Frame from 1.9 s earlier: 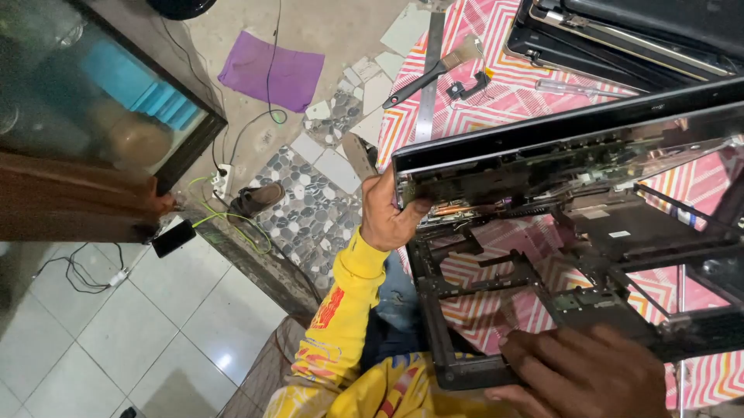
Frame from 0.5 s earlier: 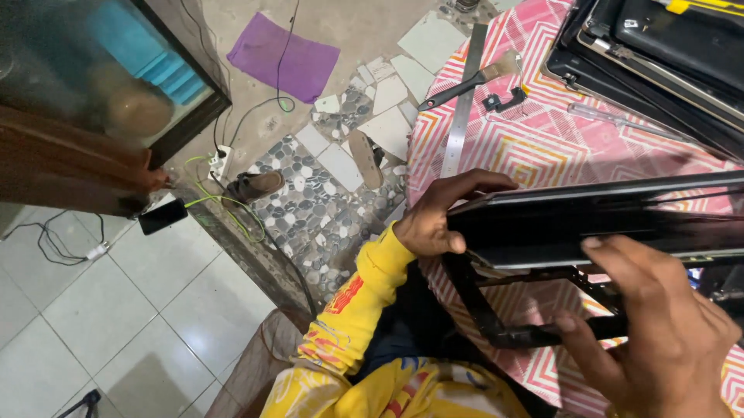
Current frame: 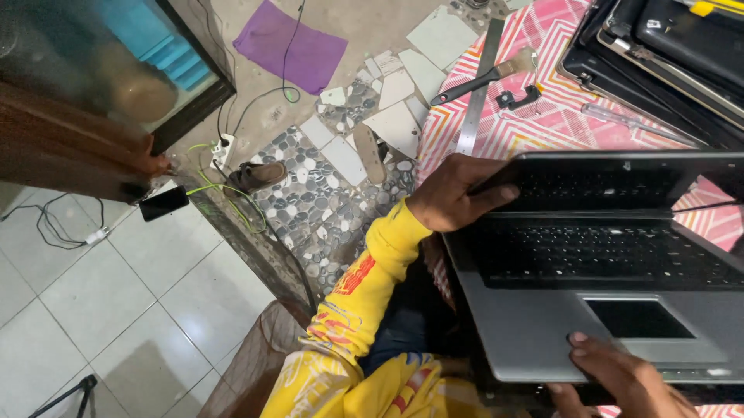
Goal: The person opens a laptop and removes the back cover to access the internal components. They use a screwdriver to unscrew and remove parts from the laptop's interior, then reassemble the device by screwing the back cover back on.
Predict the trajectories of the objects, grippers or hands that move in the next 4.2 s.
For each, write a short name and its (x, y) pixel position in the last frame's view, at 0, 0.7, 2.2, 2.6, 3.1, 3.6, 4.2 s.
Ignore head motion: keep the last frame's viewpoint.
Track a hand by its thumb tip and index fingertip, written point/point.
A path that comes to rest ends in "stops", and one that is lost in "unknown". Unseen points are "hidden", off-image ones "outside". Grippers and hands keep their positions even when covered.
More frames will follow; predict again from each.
black and grey ASUS laptop: (599, 267) (608, 269) (668, 320) (653, 295) (660, 277) (707, 306) (685, 289)
left hand: (515, 192)/(509, 191) (512, 158)/(481, 176) (457, 247)/(440, 214) (458, 312)/(451, 290) (496, 378)/(506, 396) (494, 372)/(477, 389) (499, 387)/(487, 398)
right hand: (559, 374)/(581, 326) outside/(538, 390) outside outside outside outside outside

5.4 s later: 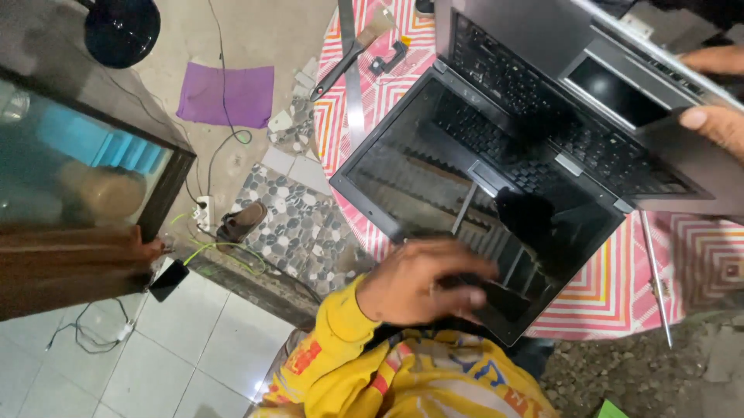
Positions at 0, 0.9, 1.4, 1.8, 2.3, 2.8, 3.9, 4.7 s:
black and grey ASUS laptop: (541, 145) (574, 117) (553, 168) (552, 174) (545, 178) (560, 165) (618, 166) (616, 173)
left hand: (482, 297)/(493, 269) (486, 17)/outside (410, 122)/(411, 123) (391, 148)/(393, 159) (396, 150)/(397, 161) (648, 283)/(674, 273) (718, 353)/(675, 276) (704, 343)/(663, 281)

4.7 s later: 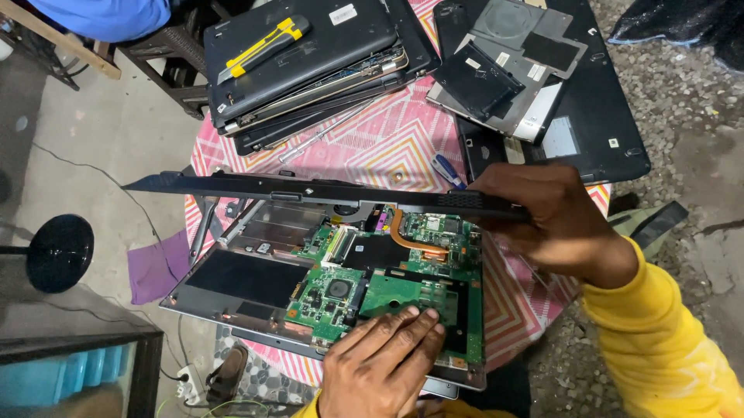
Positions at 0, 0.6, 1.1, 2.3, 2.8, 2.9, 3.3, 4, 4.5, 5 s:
black and grey ASUS laptop: (337, 273) (343, 277) (351, 289) (342, 280) (344, 276) (344, 274) (343, 275) (338, 273) (339, 267) (335, 256)
left hand: (450, 398)/(443, 329) (422, 380)/(434, 356) (407, 407)/(396, 375) (298, 374)/(294, 378) (297, 367)/(291, 373) (297, 363)/(292, 371) (299, 363)/(291, 367) (296, 361)/(294, 367) (300, 352)/(294, 359) (280, 352)/(281, 358)
right hand: (475, 212)/(479, 213) (475, 321)/(453, 307) (438, 367)/(443, 380) (397, 400)/(381, 397) (386, 393)/(383, 398) (385, 392)/(380, 398) unknown

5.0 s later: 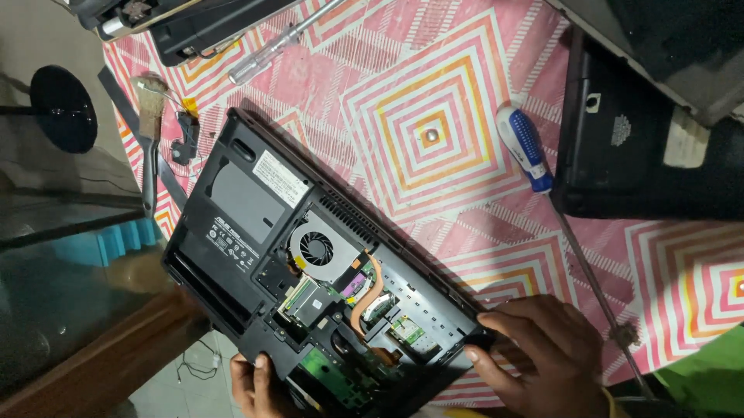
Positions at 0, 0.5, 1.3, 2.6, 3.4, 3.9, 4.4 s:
black and grey ASUS laptop: (323, 276) (324, 274) (323, 273) (271, 319) (303, 312) (314, 326) (314, 326)
clear-handled screwdriver: (288, 36) (288, 36) (288, 36) (288, 36) (288, 36) (285, 42) (339, 56)
left hand: (264, 356)/(267, 356) (260, 357)/(263, 358) (264, 362)/(255, 351) (215, 415)/(210, 371) (238, 358)/(246, 342) (191, 134)/(183, 128) (264, 136)/(248, 140)
right hand: (468, 339)/(482, 317) (454, 328)/(466, 298) (449, 328)/(482, 316) (460, 315)/(481, 340) (541, 385)/(538, 389) (509, 388)/(513, 400) (521, 414)/(520, 409)

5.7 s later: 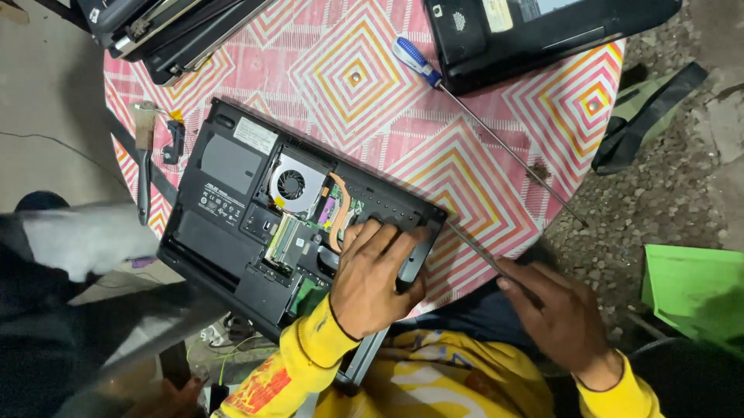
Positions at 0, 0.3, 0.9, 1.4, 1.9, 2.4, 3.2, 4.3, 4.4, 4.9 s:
black and grey ASUS laptop: (296, 232) (293, 234) (289, 243) (287, 237) (291, 238) (292, 240) (294, 241) (280, 254) stops
clear-handled screwdriver: (494, 262) (501, 249) (517, 299) (507, 299) (495, 290) (484, 285) (480, 269) (440, 208) stops
long blue-and-white-handled screwdriver: (479, 123) (479, 123) (479, 123) (479, 123) (479, 123) (479, 123) (479, 123) (473, 120) (472, 116) (545, 114)
left hand: (423, 278)/(427, 236) (421, 288)/(421, 250) (378, 342)/(404, 322) (385, 338)/(396, 329) (393, 337)/(408, 326) (393, 332)/(411, 320) (398, 331)/(413, 320) (368, 347)/(359, 321) (360, 335)/(348, 316) (415, 269)/(426, 222)
right hand: (506, 285)/(498, 261) (526, 271)/(507, 248) (531, 304)/(515, 292) (521, 304)/(504, 291) (517, 299)/(502, 285) (526, 309)/(498, 284) (516, 277)/(495, 263) (507, 151)/(516, 137) (490, 147)/(504, 136) (483, 192)/(499, 196)

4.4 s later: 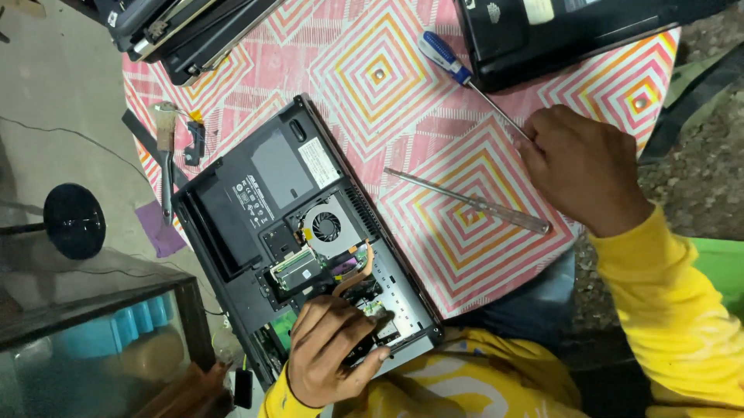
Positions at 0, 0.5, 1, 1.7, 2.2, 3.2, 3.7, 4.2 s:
long blue-and-white-handled screwdriver: (502, 114) (593, 122) (581, 185) (564, 176) (562, 179) (570, 211) (573, 222) (568, 213)
left hand: (387, 348)/(374, 327) (449, 290)/(459, 239) (461, 243)/(467, 236) (443, 238)/(453, 228) (437, 235)/(439, 228) (250, 311)/(208, 280) (254, 310)/(210, 277) (250, 311)/(210, 273)
right hand: (521, 148)/(537, 137) (523, 210)/(539, 213) (713, 168)/(675, 130) (681, 133)/(663, 124) (675, 127)/(664, 118) unknown

